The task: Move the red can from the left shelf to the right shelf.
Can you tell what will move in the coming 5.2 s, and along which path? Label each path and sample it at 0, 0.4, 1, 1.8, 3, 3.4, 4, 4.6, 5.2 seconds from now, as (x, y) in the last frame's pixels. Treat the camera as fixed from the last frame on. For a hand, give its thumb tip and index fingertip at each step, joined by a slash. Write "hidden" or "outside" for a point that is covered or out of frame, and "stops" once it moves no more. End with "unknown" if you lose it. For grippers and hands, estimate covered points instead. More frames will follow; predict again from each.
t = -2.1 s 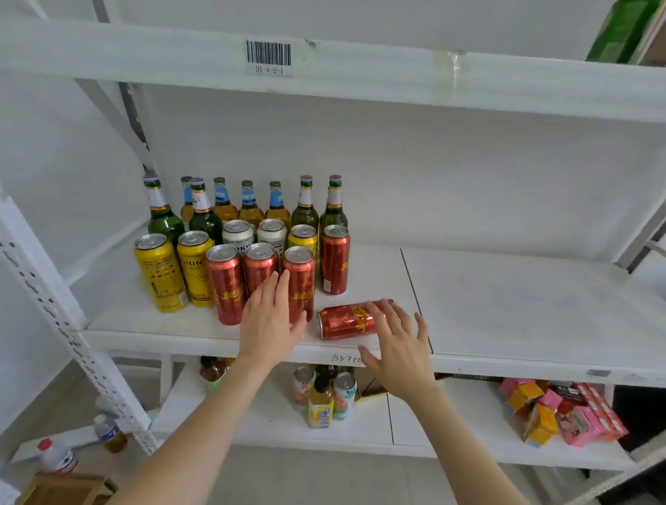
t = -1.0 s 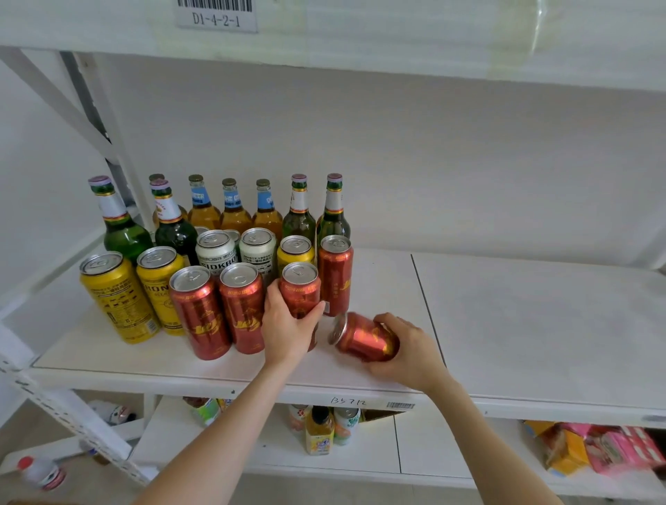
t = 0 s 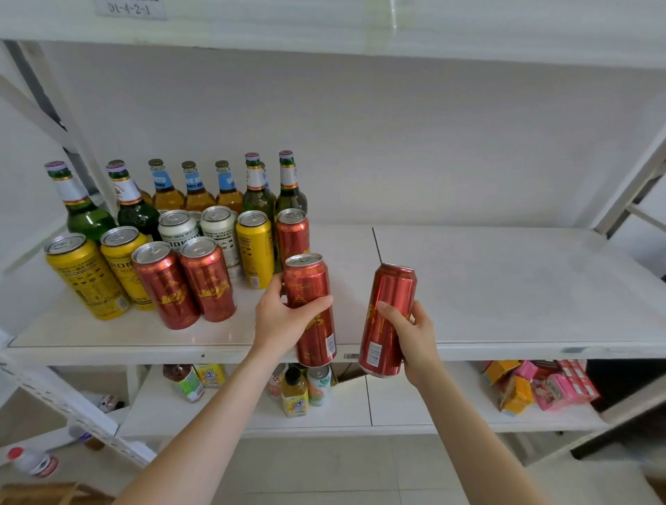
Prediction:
tall red can: (387, 320) (472, 337) (589, 331) outside (622, 220) (604, 218) (602, 211) stops
tall red can: (310, 309) (403, 335) (523, 319) outside (613, 238) (613, 236) (620, 235) (636, 240) (642, 233)
left hand: (331, 296)/(303, 274) (425, 321)/(394, 301) (549, 307)/(515, 286) outside (633, 240)/(603, 219) (633, 239)/(603, 218) (636, 229)/(604, 227) (663, 232)/(624, 232) outside/(626, 229)
right hand: (377, 307)/(387, 300) (465, 323)/(472, 315) (587, 316)/(585, 311) outside (623, 215)/(630, 209) (605, 215)/(612, 207) (621, 256)/(621, 243) (625, 256)/(634, 239) (630, 249)/(641, 234)

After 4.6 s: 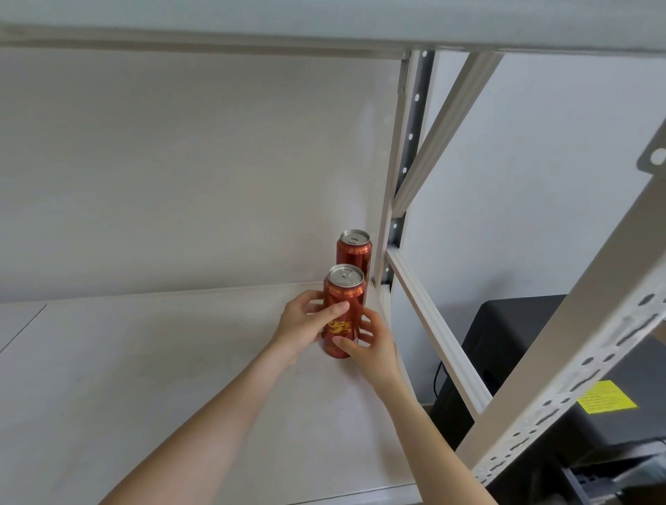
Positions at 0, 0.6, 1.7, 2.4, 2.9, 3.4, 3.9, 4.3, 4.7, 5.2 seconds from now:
tall red can: (342, 310) (361, 297) stops
left hand: (348, 305)/(335, 298) (366, 289)/(350, 290) (309, 332)/(301, 317) (229, 496)/(228, 429) outside outside outside outside outside outside
right hand: (334, 334)/(354, 306) (351, 319)/(372, 295) (364, 354)/(385, 320) (308, 489)/(331, 422) outside outside outside outside outside outside

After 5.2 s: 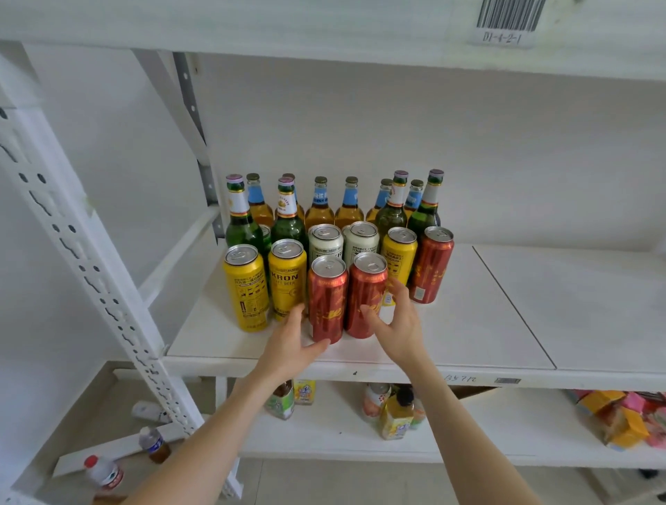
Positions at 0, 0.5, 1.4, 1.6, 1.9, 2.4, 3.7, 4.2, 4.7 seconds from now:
tall red can: (365, 295) (368, 293) (400, 357) (417, 384) (474, 424) outside outside outside outside
tall red can: (327, 299) (328, 301) (316, 350) (320, 373) (358, 398) (513, 441) outside outside outside
left hand: (330, 341)/(309, 304) (345, 335)/(326, 296) (333, 371)/(325, 350) (340, 397)/(328, 369) (378, 429)/(364, 389) (536, 470)/(492, 418) outside outside outside
right hand: (363, 306)/(388, 279) (355, 294)/(368, 268) (403, 316)/(400, 316) (413, 338)/(413, 336) (463, 365)/(464, 361) (611, 395)/(595, 381) outside outside outside

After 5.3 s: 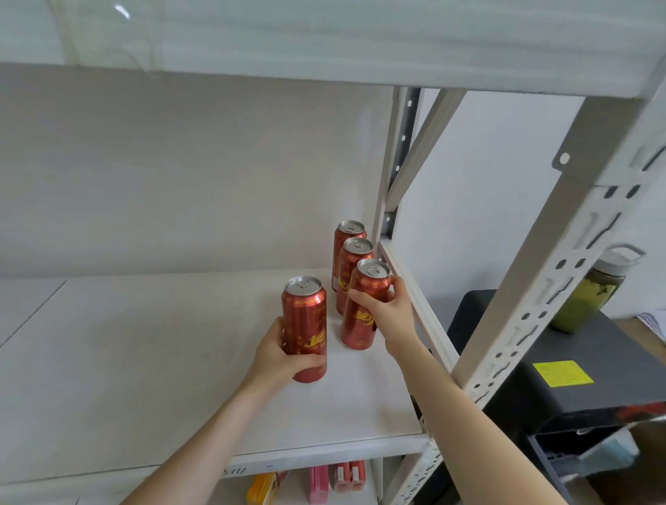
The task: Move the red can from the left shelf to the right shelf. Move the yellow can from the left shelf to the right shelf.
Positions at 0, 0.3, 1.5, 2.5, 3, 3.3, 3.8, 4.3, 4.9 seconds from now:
tall red can: (365, 304) (361, 302) (360, 291) stops
tall red can: (305, 329) (301, 329) (314, 340) (369, 339) (369, 331) stops
left hand: (324, 362)/(307, 326) (321, 362)/(303, 323) (319, 344)/(312, 331) (378, 345)/(363, 338) (380, 336)/(373, 328) (381, 337)/(375, 329) (316, 360)/(307, 347) (244, 456)/(244, 395) outside
right hand: (348, 294)/(373, 279) (344, 293)/(370, 279) (308, 386)/(332, 344) (359, 373)/(380, 343) (360, 362)/(378, 333) (358, 362)/(378, 333) (362, 384)/(384, 358) (309, 462)/(338, 411) outside

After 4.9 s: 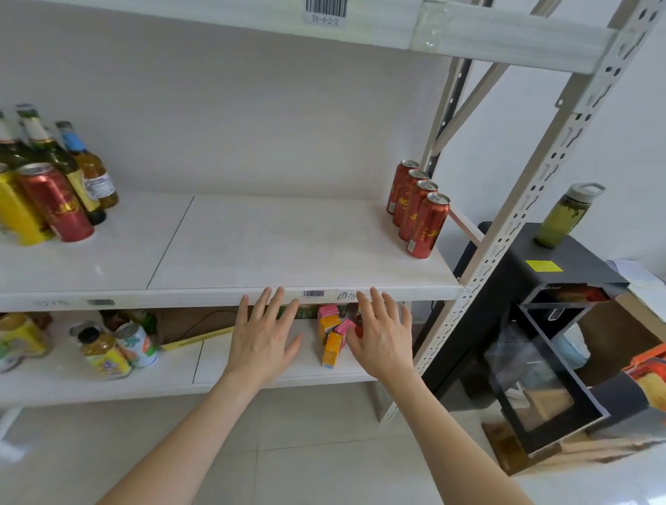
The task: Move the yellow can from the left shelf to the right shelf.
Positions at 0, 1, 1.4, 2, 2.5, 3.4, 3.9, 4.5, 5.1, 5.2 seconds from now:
left hand: (298, 334)/(291, 302) (50, 333)/(52, 297) outside outside outside outside outside outside outside outside
right hand: (348, 321)/(362, 292) (108, 311)/(136, 280) (39, 290)/(72, 262) outside outside outside outside outside outside outside

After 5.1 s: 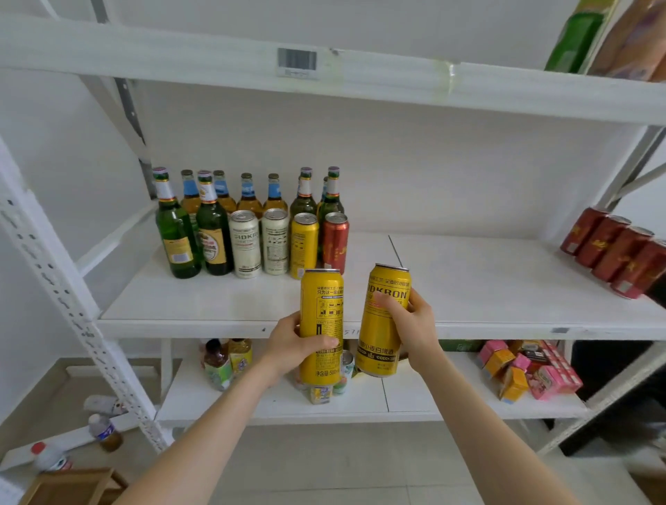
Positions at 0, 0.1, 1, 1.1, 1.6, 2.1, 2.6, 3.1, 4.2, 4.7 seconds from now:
tall yellow can: (383, 320) (406, 321) (599, 297) (632, 301) outside (659, 250) (626, 223) (610, 213) (623, 209) (623, 209)
tall yellow can: (322, 327) (345, 327) (522, 304) (546, 310) (604, 294) (584, 264) (555, 248) (551, 243) (556, 244) (584, 248)
left hand: (340, 339)/(329, 317) (362, 337)/(351, 316) (540, 314)/(516, 299) (566, 320)/(539, 306) (623, 304)/(591, 292) (599, 274)/(573, 264) (561, 263)/(548, 247) (562, 258)/(540, 244) (566, 238)/(541, 245) (595, 241)/(565, 249)
right hand: (376, 292)/(383, 288) (397, 294)/(403, 290) (559, 281)/(560, 280) (584, 286)/(584, 284) (632, 278)/(632, 275) (605, 250)/(604, 249) (576, 229)/(580, 226) (558, 224)/(564, 216) (550, 264)/(552, 250) (571, 266)/(581, 253)

